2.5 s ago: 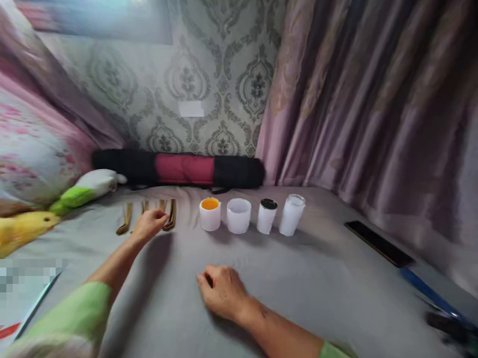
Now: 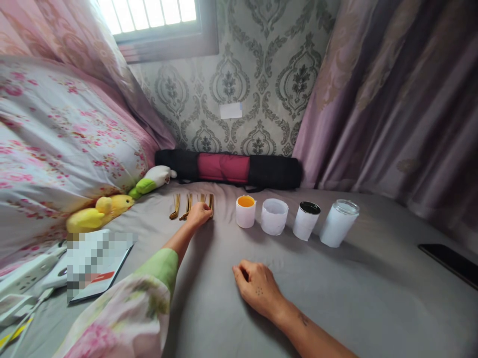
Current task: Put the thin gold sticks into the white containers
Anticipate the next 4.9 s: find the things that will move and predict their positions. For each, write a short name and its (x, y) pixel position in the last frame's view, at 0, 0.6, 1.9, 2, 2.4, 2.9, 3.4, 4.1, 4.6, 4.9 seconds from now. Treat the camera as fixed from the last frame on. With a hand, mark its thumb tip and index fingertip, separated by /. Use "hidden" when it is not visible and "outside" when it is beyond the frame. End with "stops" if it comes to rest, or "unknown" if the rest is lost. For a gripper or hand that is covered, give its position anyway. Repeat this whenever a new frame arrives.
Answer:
thin gold stick with bent end: hidden (214, 207) (218, 225) (217, 227) (219, 230) (222, 226) (231, 220) (256, 227) (261, 237) (259, 244)
left hand: (211, 212)/(211, 212) (219, 215)/(217, 215) (225, 240)/(227, 235) (226, 242)/(227, 237) (228, 249)/(232, 242) (229, 252)/(233, 242) (234, 256)/(239, 247) (239, 267)/(248, 255) stops
right hand: (237, 268)/(241, 283) (237, 268)/(241, 282) (237, 269)/(240, 283) (237, 269)/(239, 282) (241, 263)/(240, 274) (245, 259)/(242, 267) (250, 255)/(244, 260) (259, 246)/(251, 243) stops

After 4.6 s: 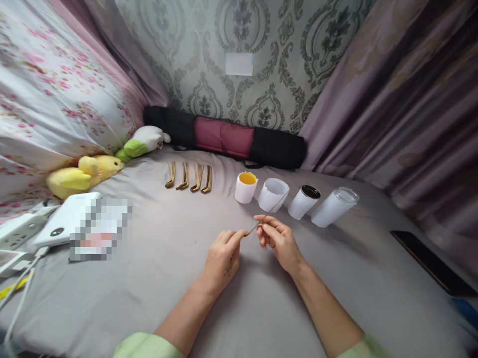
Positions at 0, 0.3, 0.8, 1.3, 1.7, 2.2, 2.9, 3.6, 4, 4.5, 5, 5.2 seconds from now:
thin gold stick with bent end: (264, 217) (262, 223) (265, 223) (265, 224) (270, 221) (272, 222) (277, 233) (277, 231) (278, 232) (278, 233) (288, 235) (305, 232)
left hand: (238, 244)/(249, 232) (237, 244)/(248, 232) (239, 239)/(243, 227) (244, 236)/(241, 228) (243, 234)/(244, 230) (246, 240)/(251, 238) (253, 251)/(257, 246) (252, 250)/(256, 246) (252, 249)/(256, 245) (253, 250)/(256, 245) (250, 246)/(255, 242) (246, 244)/(251, 240)
right hand: (265, 225)/(257, 219) (265, 225)/(257, 221) (265, 222)/(257, 224) (265, 223)/(258, 225) (266, 224)/(258, 226) (269, 225)/(262, 228) (285, 226)/(277, 229) (305, 215)/(291, 214) (312, 213)/(298, 214) (313, 214)/(302, 218) (327, 215)/(314, 219) (346, 215)/(333, 218)

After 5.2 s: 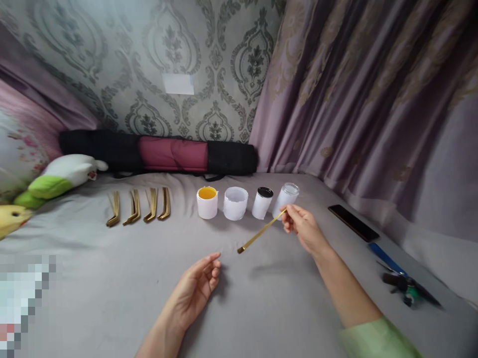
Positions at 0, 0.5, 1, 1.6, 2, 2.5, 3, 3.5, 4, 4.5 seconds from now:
thin gold stick with bent end: (263, 230) (292, 212) (310, 195) (322, 175) (316, 175) (301, 181) (297, 185) stops
right hand: (288, 206)/(281, 211) (323, 191)/(317, 194) (345, 177)/(338, 180) (356, 160)/(347, 161) (346, 155)/(338, 158) (313, 164)/(310, 166) (302, 174)/(299, 175) (299, 178)/(297, 180) stops

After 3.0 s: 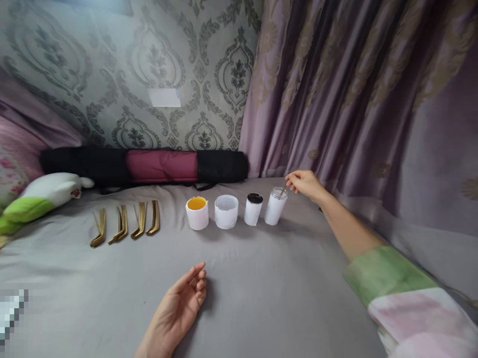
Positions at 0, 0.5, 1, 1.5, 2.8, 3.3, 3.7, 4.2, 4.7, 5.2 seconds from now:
left hand: (197, 274)/(202, 266) (198, 274)/(202, 265) (198, 274)/(203, 266) (198, 274)/(203, 265) (197, 273)/(199, 269) (194, 270)/(196, 269) (194, 270)/(196, 270) (199, 269)/(201, 269) (193, 258)/(193, 257) (169, 237)/(167, 238)
right hand: (287, 178)/(285, 180) (285, 183)/(284, 184) (285, 186)/(282, 187) (286, 185)/(283, 186) (299, 186)/(297, 192) (266, 215)/(264, 222) (239, 230)/(238, 239) (233, 242)/(231, 251) stops

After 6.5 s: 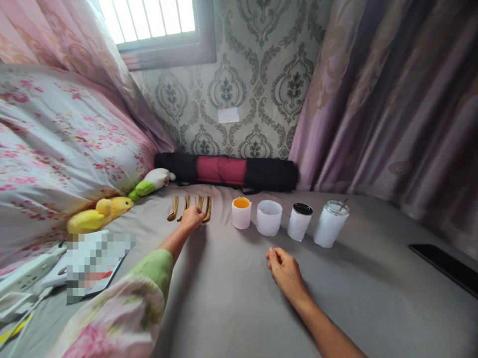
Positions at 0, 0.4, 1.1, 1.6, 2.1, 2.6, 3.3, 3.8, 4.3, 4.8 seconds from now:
thin gold stick with bent end: hidden hidden hidden hidden hidden (209, 207) (217, 211) (220, 215) (227, 207) (236, 210)

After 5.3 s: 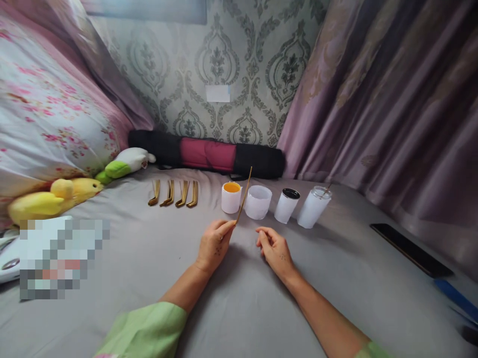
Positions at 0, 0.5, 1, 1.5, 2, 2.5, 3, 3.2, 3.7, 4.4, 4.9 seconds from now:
thin gold stick with bent end: (244, 196) (257, 217) (265, 226) (270, 226) (270, 226) (274, 225) (274, 226) (275, 226) (276, 227) (271, 229) (270, 230)
left hand: (235, 229)/(240, 223) (237, 236)/(245, 228) (240, 241)/(246, 232) (240, 238)/(245, 235) (239, 239)/(245, 237) (241, 243)/(249, 234) (246, 236)/(251, 235) (246, 237)/(251, 236) (247, 236)/(251, 237) (244, 236)/(250, 237) (242, 234)/(248, 234)
right hand: (262, 233)/(256, 231) (259, 233)/(256, 227) (260, 232)/(256, 226) (261, 231)/(256, 229) (262, 230)/(257, 229) (267, 228)/(262, 228) (266, 230)/(261, 229) (265, 230)/(260, 229) (266, 230)/(261, 230) (282, 225)/(272, 226) (290, 222)/(281, 223)

